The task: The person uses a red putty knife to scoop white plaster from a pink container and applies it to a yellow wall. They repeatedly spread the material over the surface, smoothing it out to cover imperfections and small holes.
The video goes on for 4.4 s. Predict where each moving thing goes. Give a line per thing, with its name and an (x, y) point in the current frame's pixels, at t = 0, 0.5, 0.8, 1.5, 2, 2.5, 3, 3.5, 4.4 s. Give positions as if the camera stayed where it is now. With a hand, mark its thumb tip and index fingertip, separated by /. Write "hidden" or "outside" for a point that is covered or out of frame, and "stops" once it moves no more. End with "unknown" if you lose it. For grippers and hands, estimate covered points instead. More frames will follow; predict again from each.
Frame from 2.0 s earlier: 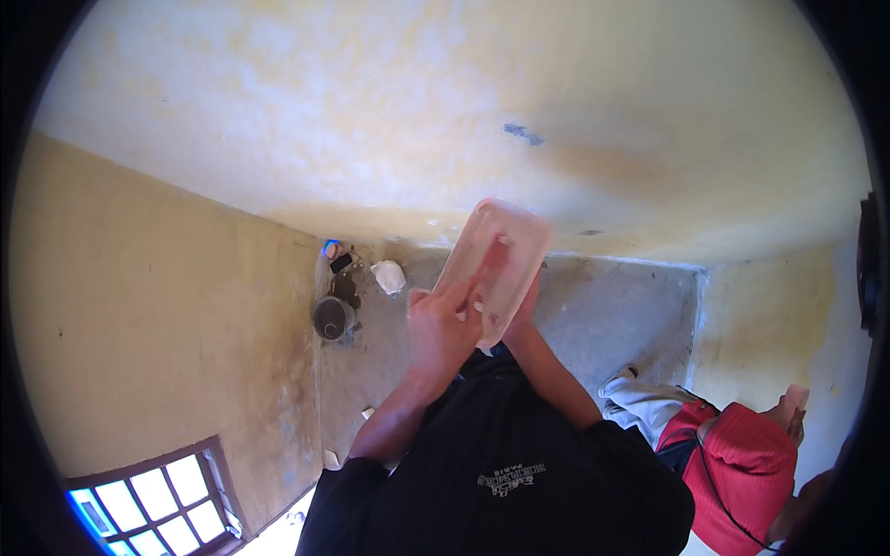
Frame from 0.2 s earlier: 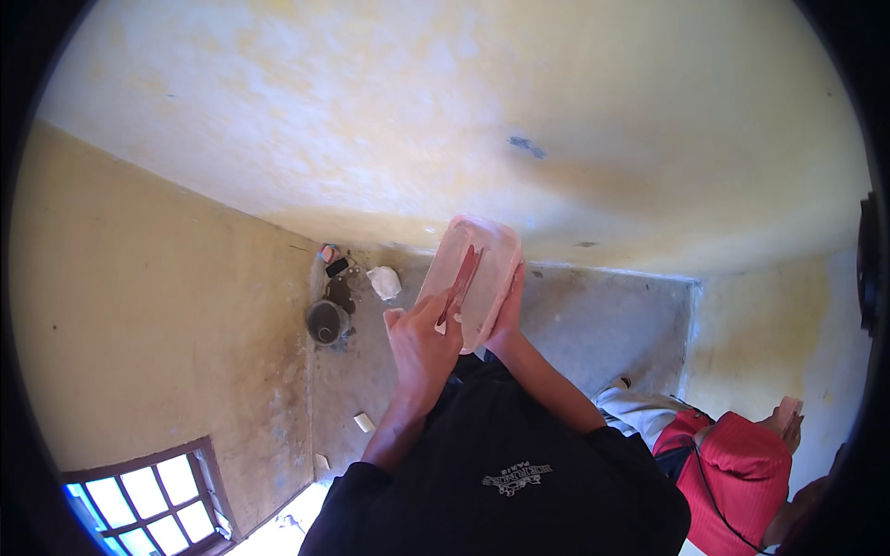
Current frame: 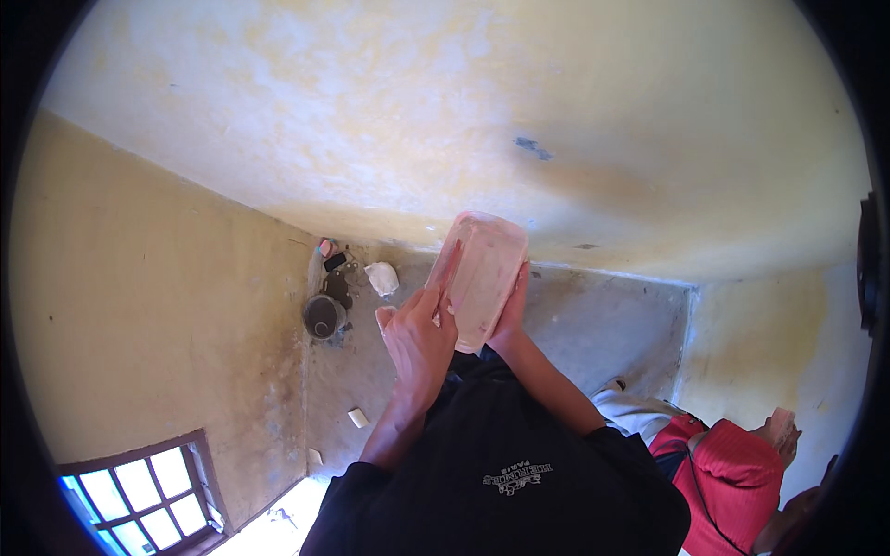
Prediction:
red putty knife: (449, 277) (448, 274) (443, 269) (453, 276) (454, 278) (456, 282) (461, 287) (444, 286) (467, 286)

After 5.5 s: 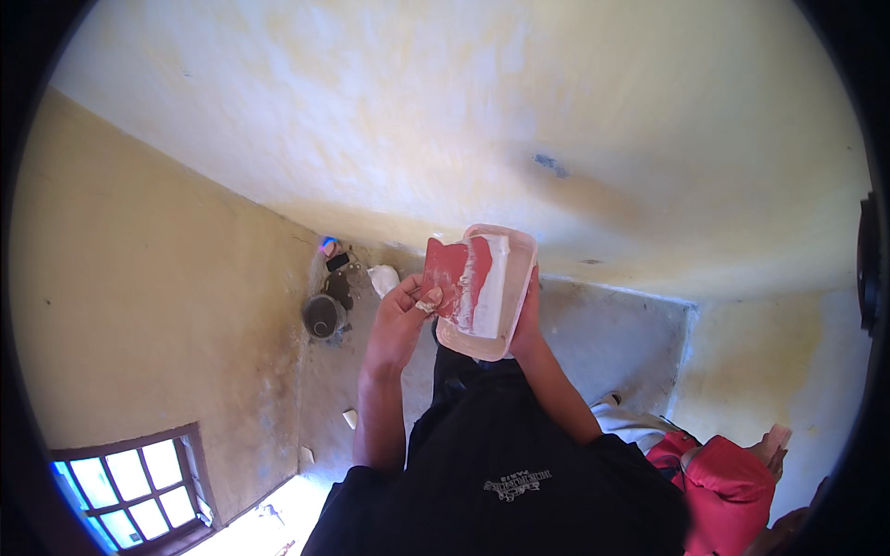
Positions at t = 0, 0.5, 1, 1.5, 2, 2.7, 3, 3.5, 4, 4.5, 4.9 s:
pink plaster container: (489, 293) (511, 309) (532, 329) (534, 320) (539, 341) (536, 329) (529, 328) (525, 326) (519, 325) (532, 340) (541, 341)
left hand: (436, 290)/(442, 278) (435, 311)/(434, 266) unknown
right hand: (535, 264)/(491, 251) (567, 284)/(526, 262) (591, 310)/(554, 285) (586, 299)/(555, 277) (596, 318)/(560, 291) (585, 306)/(559, 282) (586, 304)/(548, 281) (577, 293)/(536, 281) (573, 291)/(528, 279) (589, 306)/(546, 291) (582, 332)/(570, 289)

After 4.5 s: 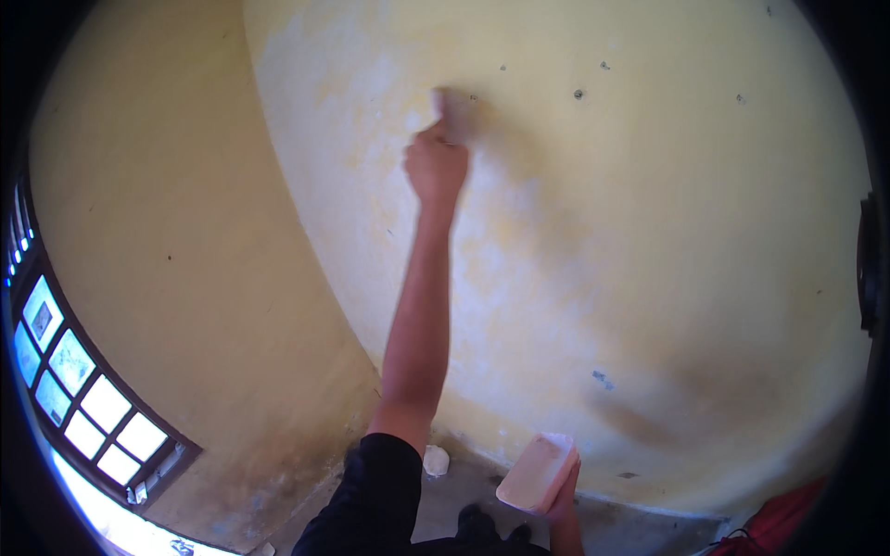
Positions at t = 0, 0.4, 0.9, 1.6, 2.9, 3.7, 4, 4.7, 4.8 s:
red putty knife: (445, 111) (448, 156) (393, 197) (411, 129) (447, 89) (507, 181) (456, 136) (374, 136) (392, 92)
left hand: (449, 143)/(453, 127) (446, 193)/(452, 153) (398, 228)/(401, 217) (427, 175)/(420, 141) (461, 144)/(451, 100) (509, 233)/(505, 190) (467, 192)/(456, 147) (390, 145)/(389, 144) (410, 111)/(404, 107)
right hand: (583, 454)/(555, 442) (573, 467)/(573, 444) (573, 455)/(554, 439) (557, 459)/(557, 440) (585, 449)/(563, 431) (579, 456)/(557, 437) stops

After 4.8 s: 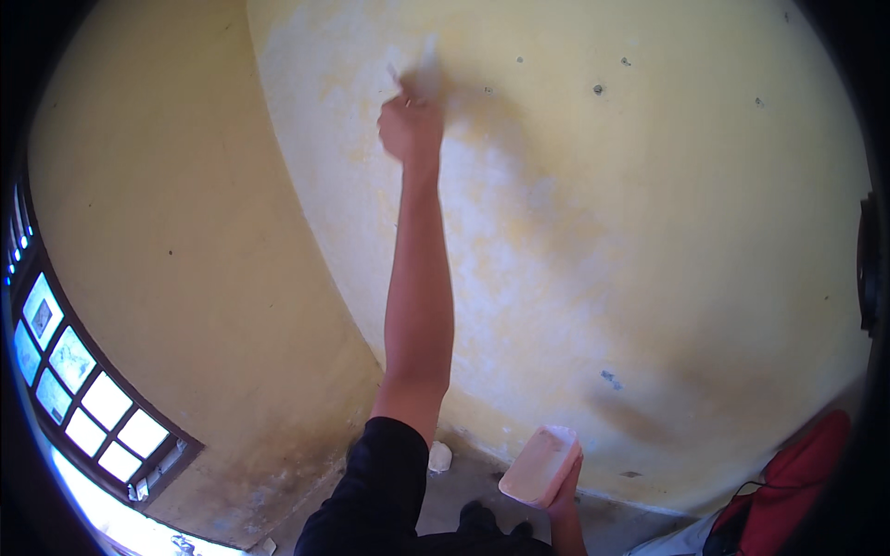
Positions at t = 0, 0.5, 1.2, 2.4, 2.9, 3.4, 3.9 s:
red putty knife: (400, 83) (433, 72) (374, 116) (564, 108) (574, 138) (508, 121) (423, 177)
pink plaster container: (540, 466) (540, 467) (543, 469) (549, 468) (552, 469) (559, 470) (549, 472)
left hand: (419, 104)/(413, 99) (442, 110)/(443, 81) (390, 134)/(388, 122) (520, 142)/(516, 112) (522, 166)/(540, 134) (509, 175)/(508, 131) (422, 203)/(422, 207)
right hand: (585, 449)/(557, 436) (579, 454)/(565, 437) (581, 452)/(560, 439) (594, 452)/(568, 438) (594, 451)/(571, 441) (604, 459)/(581, 443) (592, 458)/(570, 443)

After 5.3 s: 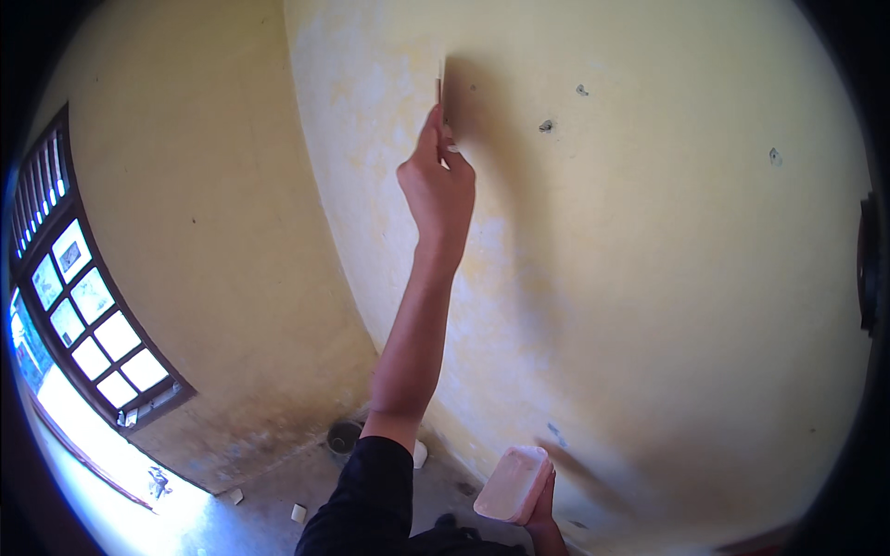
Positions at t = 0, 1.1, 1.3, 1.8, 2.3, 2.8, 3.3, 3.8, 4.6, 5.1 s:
red putty knife: (441, 90) (492, 200) (444, 195) (490, 250) (490, 187) (409, 142) (349, 135) (351, 152) (359, 158) (427, 226)
pink plaster container: (513, 484) (508, 481) (504, 481) (502, 480) (501, 479) (504, 473) (480, 465) (463, 466) (453, 465) (457, 457)
left hand: (443, 138)/(439, 110) (460, 248)/(481, 212) (420, 245)/(431, 205) (448, 300)/(464, 266) (473, 242)/(478, 209) (407, 187)/(404, 152) (352, 155)/(357, 150) (354, 190)/(354, 165) (360, 179)/(365, 174) (411, 265)/(408, 229)
right hand: (554, 464)/(523, 455) (547, 461)/(518, 453) (540, 461)/(514, 453) (542, 460)/(511, 451) (539, 460)/(509, 451) (545, 458)/(517, 448) (523, 452)/(498, 438) (493, 455)/(483, 443) (495, 457)/(478, 441) (486, 450)/(482, 437)

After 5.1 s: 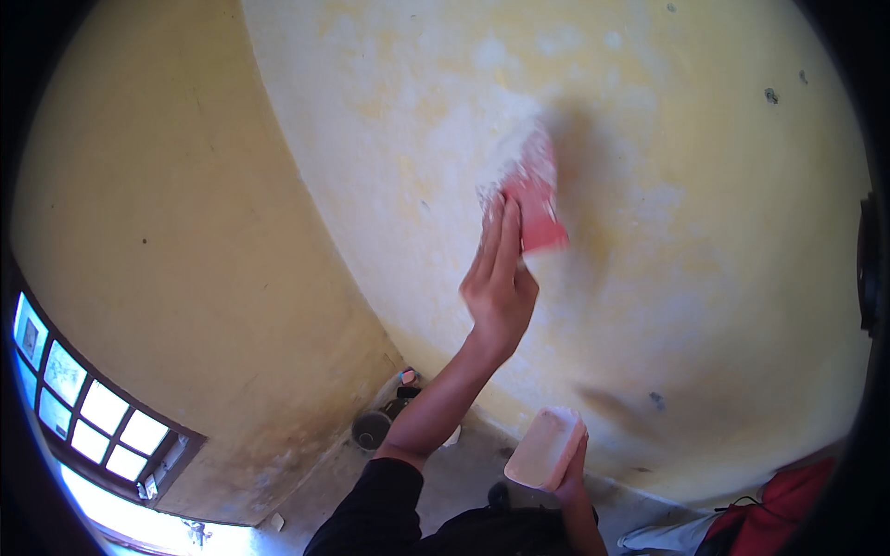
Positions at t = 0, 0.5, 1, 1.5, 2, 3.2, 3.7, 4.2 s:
red putty knife: (528, 192) (540, 410) (532, 443) (526, 449) (534, 445) (523, 436) (522, 425) (522, 427)
left hand: (500, 250)/(507, 200) (524, 422)/(522, 417) (530, 448)/(523, 444) (521, 445)/(505, 446) (521, 458)/(516, 451) (522, 456)/(521, 449) (523, 449)/(521, 439) (518, 455)/(523, 442)
right hand: (578, 435)/(564, 420) (595, 438)/(563, 428) (578, 421)/(540, 419) unknown

